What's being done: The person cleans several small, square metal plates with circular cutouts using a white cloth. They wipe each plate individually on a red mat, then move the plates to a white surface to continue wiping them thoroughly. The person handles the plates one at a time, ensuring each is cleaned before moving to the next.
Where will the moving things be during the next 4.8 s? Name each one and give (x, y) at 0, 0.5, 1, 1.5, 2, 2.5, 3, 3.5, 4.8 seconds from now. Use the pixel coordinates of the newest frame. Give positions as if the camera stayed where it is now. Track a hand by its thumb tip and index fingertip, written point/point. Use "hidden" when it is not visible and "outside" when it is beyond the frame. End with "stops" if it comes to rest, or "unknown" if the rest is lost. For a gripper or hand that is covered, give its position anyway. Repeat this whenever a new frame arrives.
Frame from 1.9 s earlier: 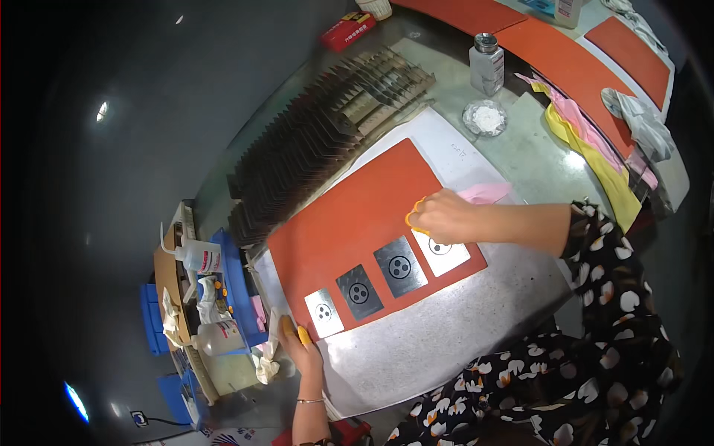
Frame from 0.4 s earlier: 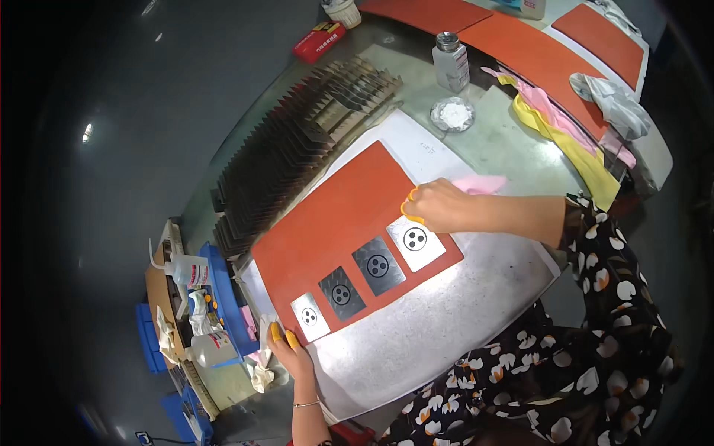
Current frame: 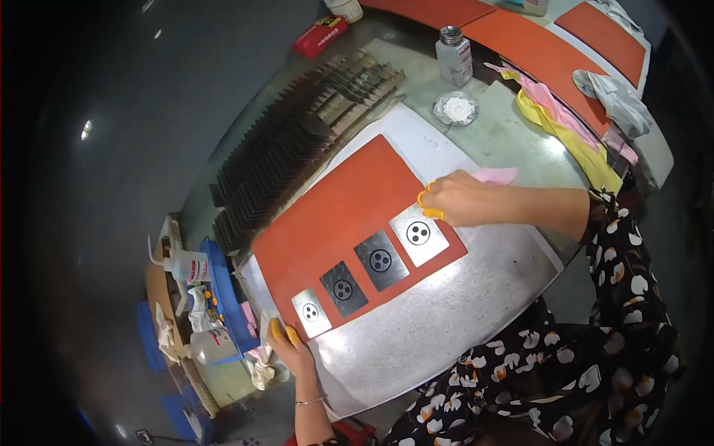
pink cleaning cloth: (489, 178) (462, 199) (464, 196) (466, 206) (467, 217) hidden hidden hidden (491, 172)
left hand: (289, 329)/(277, 322) (294, 323)/(279, 316) (292, 325)/(277, 319) (295, 326)/(279, 319) (293, 323)/(278, 317) (302, 325)/(278, 315) (420, 273)/(387, 228) (411, 278)/(374, 235) (350, 329)/(320, 315)
right hand: (435, 209)/(431, 207) (417, 235)/(413, 235) (419, 230)/(415, 228) (459, 244)/(459, 238) (425, 258)/(425, 256) (433, 249)/(426, 247) (461, 35)/(456, 29) (477, 75)/(478, 67) (438, 206)/(435, 204)

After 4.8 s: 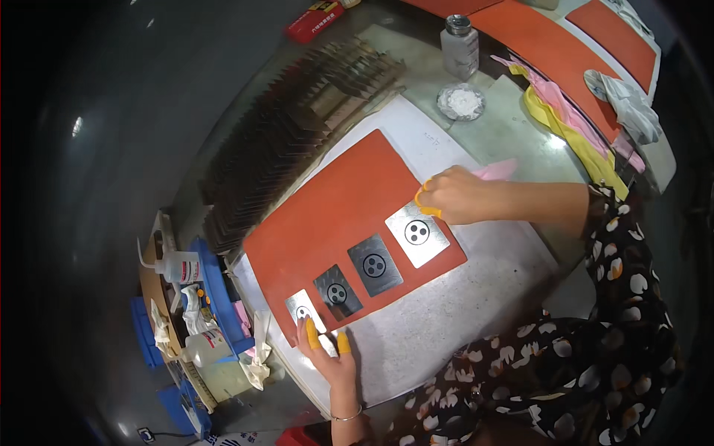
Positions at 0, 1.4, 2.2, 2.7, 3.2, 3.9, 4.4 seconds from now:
pink cleaning cloth: (491, 173) (463, 227) (438, 242) (443, 219) (431, 214) (419, 203) (412, 207)
left hand: (342, 333)/(311, 319) (335, 327)/(287, 306) stops
right hand: (433, 208)/(430, 205) (405, 266)/(402, 265) (401, 275)/(399, 275) (394, 259)/(390, 256) (387, 253)/(385, 252) (383, 239)/(379, 239) (364, 243)/(365, 241)

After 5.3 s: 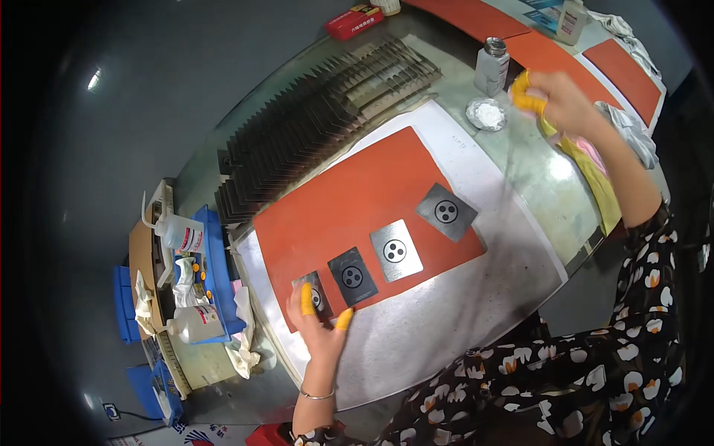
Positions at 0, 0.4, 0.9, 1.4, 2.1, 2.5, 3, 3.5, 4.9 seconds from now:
pink cleaning cloth: hidden hidden (549, 46) hidden hidden (456, 197) (461, 190) (441, 193) (462, 223)
square metal plate with circular cutouts: (446, 212) (455, 210) (461, 218) (454, 230) stops
left hand: (351, 309)/(307, 285) (463, 242)/(422, 193) (455, 255)/(437, 197) (379, 291)/(349, 257) (398, 281)/(370, 231) (405, 313)/(385, 275) (418, 320)/(400, 289) (419, 316)/(401, 286) (403, 329)/(393, 307)
right hand: (523, 102)/(518, 100) (509, 42)/(503, 38) (509, 46)/(505, 40) (495, 110)/(495, 102) (492, 144)/(493, 137) (401, 228)/(400, 221) (406, 223)/(401, 216) (390, 220)/(385, 217) (420, 263)/(418, 258)

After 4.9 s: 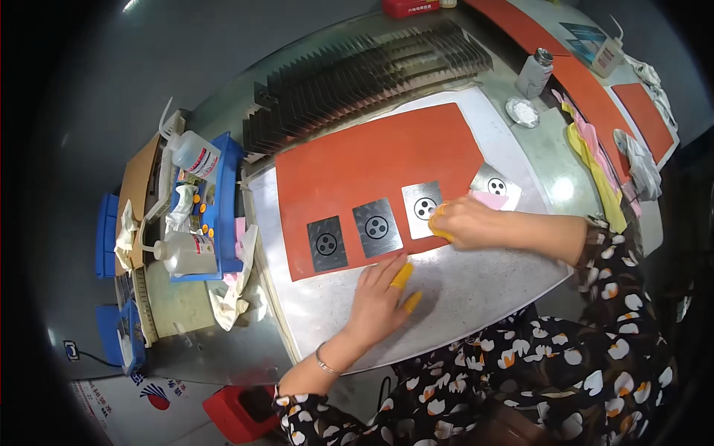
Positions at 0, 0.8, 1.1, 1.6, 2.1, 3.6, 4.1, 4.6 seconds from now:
pink cleaning cloth: (486, 201) (522, 200) (550, 130) (566, 62) hidden (472, 217) (469, 219) (437, 230)
square metal plate with circular cutouts: (495, 187) (495, 187) (499, 188) (473, 207) (466, 205) stops
left hand: (413, 297)/(409, 270) (469, 223)/(435, 177) (494, 213)/(470, 169) (452, 247)/(458, 187) (376, 269)/(350, 217) (369, 257)/(357, 206) (330, 266)/(316, 221) (306, 246)/(297, 229)
right hand: (439, 233)/(439, 227) (523, 208)/(519, 201) (583, 95)/(581, 91) (537, 60)/(534, 54) (533, 116)/(533, 113) (399, 236)/(407, 229) (410, 244)/(409, 242) (384, 249)/(381, 246)

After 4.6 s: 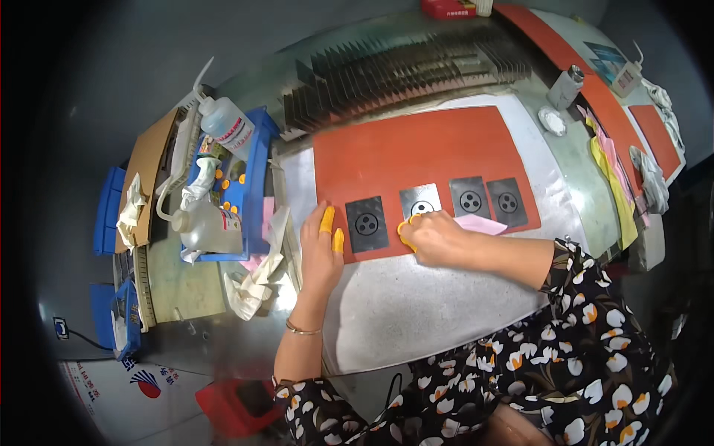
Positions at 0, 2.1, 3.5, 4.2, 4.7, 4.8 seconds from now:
pink cleaning cloth: (475, 224) (495, 173) (462, 182) (467, 193) (483, 219) (543, 172)
right hand: (422, 240)/(419, 237) (445, 187)/(445, 185) (406, 197)/(405, 192) (417, 217)/(414, 215) (482, 221)/(484, 216) (545, 172)/(546, 168)

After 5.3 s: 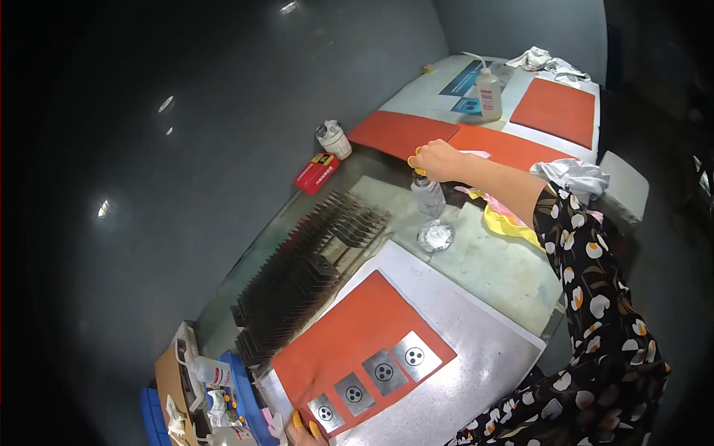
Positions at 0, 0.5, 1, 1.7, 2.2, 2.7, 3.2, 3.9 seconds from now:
pink cleaning cloth: (471, 155) hidden hidden hidden (379, 383) (367, 394) (369, 391) (359, 382)
left hand: (312, 423)/(295, 412) (312, 422)/(296, 412) (311, 424)/(296, 413) (315, 421)/(303, 407) (318, 416)/(304, 403) (321, 419)/(311, 407) stops
right hand: (428, 169)/(422, 164) (437, 175)/(433, 169) (450, 223)/(445, 217) (410, 297)/(411, 288) (352, 411)/(351, 408) (348, 416)/(344, 415) (348, 409)/(344, 407) (333, 401)/(329, 399)

